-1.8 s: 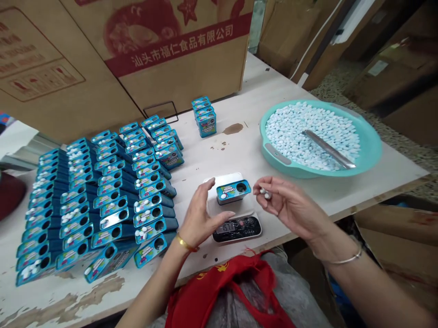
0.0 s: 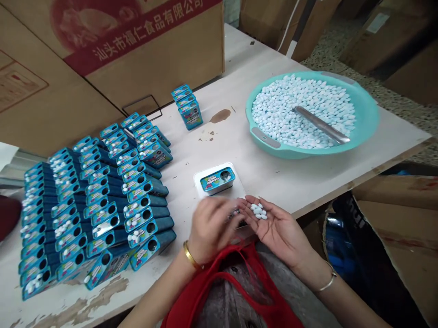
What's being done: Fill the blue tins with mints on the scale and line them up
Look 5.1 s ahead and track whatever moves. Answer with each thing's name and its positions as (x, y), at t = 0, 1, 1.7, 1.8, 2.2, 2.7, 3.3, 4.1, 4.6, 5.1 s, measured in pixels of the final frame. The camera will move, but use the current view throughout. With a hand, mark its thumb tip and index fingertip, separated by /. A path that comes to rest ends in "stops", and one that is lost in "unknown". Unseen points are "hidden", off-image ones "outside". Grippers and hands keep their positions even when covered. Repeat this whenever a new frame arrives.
blue mint tin: (218, 180) (218, 180) (218, 180) (218, 180) (218, 180) (218, 180) (218, 178) (191, 119) stops
blue mint tin: (151, 249) (151, 249) (151, 249) (151, 249) (151, 249) (151, 249) (151, 249) (151, 249) (152, 252) (217, 183)
handful of white mints: (258, 211) (256, 228) (275, 200) (274, 201) (271, 202) (272, 201) (273, 200) (271, 202) (273, 208) (272, 205)
left hand: (240, 216)/(241, 199) (232, 184)/(235, 182) (217, 171)/(214, 156) (196, 157)/(198, 154) (184, 154)/(190, 148) (192, 157)/(197, 148) (228, 184)/(227, 167) (187, 127)/(186, 115) (153, 266)/(154, 262) (221, 189)/(216, 188)
right hand: (257, 201)/(251, 196) (253, 216)/(246, 213) (273, 189)/(265, 188) (272, 190)/(265, 189) (269, 191)/(262, 191) (269, 189)/(261, 190) (271, 188)/(262, 190) (269, 192)/(261, 192) (268, 198)/(262, 199) (269, 195)/(263, 195)

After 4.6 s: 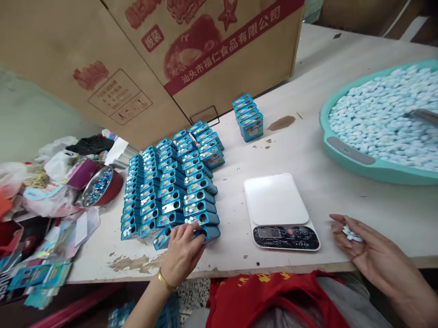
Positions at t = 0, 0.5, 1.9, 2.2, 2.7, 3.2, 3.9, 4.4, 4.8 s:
blue mint tin: (204, 234) (277, 188) (274, 188) (274, 188) (274, 188) (274, 188) (274, 188) (253, 126) (257, 129)
handful of white mints: (352, 234) (349, 230) (308, 183) (306, 176) (329, 184) (353, 192) (359, 220) (352, 218) (351, 221)
left hand: (204, 246)/(205, 243) (282, 194)/(275, 193) (238, 209)/(239, 202) (236, 210)/(237, 203) (242, 209)/(243, 203) (245, 203)/(246, 196) (277, 201)/(273, 177) (253, 128)/(251, 120) (220, 151)/(214, 148)
right hand: (343, 219)/(333, 219) (348, 216)/(336, 215) (290, 185)/(282, 185) (287, 180)/(277, 175) (300, 174)/(299, 187) (345, 171)/(328, 179) (353, 203)/(337, 205) (347, 198)/(327, 200) (345, 202)/(327, 203)

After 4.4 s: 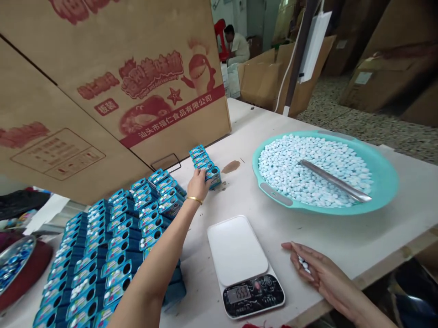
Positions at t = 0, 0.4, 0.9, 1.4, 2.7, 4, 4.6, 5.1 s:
blue mint tin: (172, 205) (177, 205) (232, 231) (241, 241) stops
left hand: (212, 179)/(209, 172) (184, 205)/(177, 202) (233, 236)/(230, 235) (230, 254)/(220, 240) (211, 294)/(212, 288) (217, 298)/(217, 292) (219, 299)/(219, 293) (221, 302)/(222, 295)
right hand: (295, 244)/(283, 247) (294, 248)/(284, 249) (297, 249)/(287, 251) (303, 252)/(297, 253) (243, 244)/(232, 232) (292, 189)/(297, 184) (261, 213)/(262, 213) (240, 234)/(239, 234)

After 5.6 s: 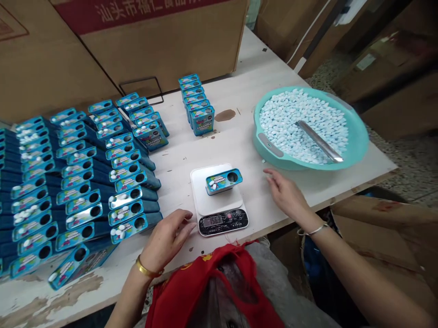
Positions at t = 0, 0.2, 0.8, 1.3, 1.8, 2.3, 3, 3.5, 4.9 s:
blue mint tin: (224, 181) (224, 181) (224, 181) (224, 181) (224, 181) (224, 179) (204, 126) stops
blue mint tin: (151, 136) (151, 136) (151, 136) (151, 136) (151, 136) (151, 136) (149, 126) (198, 161) (219, 191)
handful of white mints: hidden hidden hidden (267, 195) (274, 226) (269, 221) (262, 220) (265, 217) (257, 183)
left hand: (193, 225)/(193, 221) (194, 223)/(194, 219) (215, 192)/(218, 179) (241, 194)/(243, 195) (214, 175)/(210, 164) (230, 184)/(227, 166) (171, 122)/(164, 115) (199, 162)/(192, 162) (190, 243)/(191, 239)

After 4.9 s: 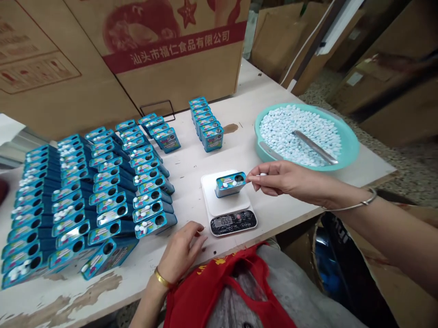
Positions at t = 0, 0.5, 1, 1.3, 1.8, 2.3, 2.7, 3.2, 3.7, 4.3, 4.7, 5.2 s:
blue mint tin: (231, 184) (230, 182) (234, 179) (232, 174) (218, 140) stops
blue mint tin: (167, 140) (167, 140) (167, 140) (167, 140) (167, 140) (171, 138) (236, 180) (234, 184) (234, 184) (233, 183) (240, 183) (233, 178)
handful of white mints: (261, 176) (254, 194) (254, 210) (268, 207) (268, 207) (266, 213) (278, 213) (278, 220) (282, 192) (252, 204) (254, 203) (256, 200)
left hand: (205, 236)/(206, 234) (226, 187)/(225, 182) (237, 195)/(239, 181) (232, 179)/(232, 164) (216, 143)/(215, 131) (174, 138)/(173, 138) (237, 182)/(231, 183) (210, 173)/(199, 171) (197, 210)/(195, 206) (230, 194)/(229, 176) (235, 198)/(251, 193) (228, 194)/(243, 192)
right hand: (249, 179)/(250, 186) (247, 182)/(243, 194) (248, 200)/(243, 203) (264, 197)/(257, 200) (265, 197)/(257, 201) (262, 205)/(255, 205) (274, 203)/(268, 204) (274, 213)/(267, 209) (271, 192)/(266, 193) (254, 188)/(249, 193) (251, 189)/(248, 187) (250, 187)/(249, 187)

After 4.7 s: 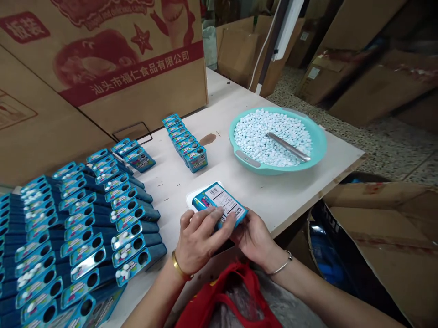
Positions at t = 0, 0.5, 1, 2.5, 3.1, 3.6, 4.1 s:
blue mint tin: (220, 206) (213, 201) (213, 198) stops
handful of white mints: (239, 221) (241, 218) (248, 218) hidden (248, 228) (256, 236) (270, 226)
left hand: (219, 221)/(233, 214) (212, 218)/(226, 213) (213, 207)/(209, 195) (262, 254)/(262, 252) (224, 200)/(226, 203) (224, 211)/(229, 205) (216, 245)/(218, 240)
right hand: (235, 205)/(232, 205) (233, 204)/(231, 205) (244, 209)/(238, 206) (258, 242)/(245, 232) (246, 217)/(237, 209) (255, 224)/(246, 217) (271, 215)/(264, 211)

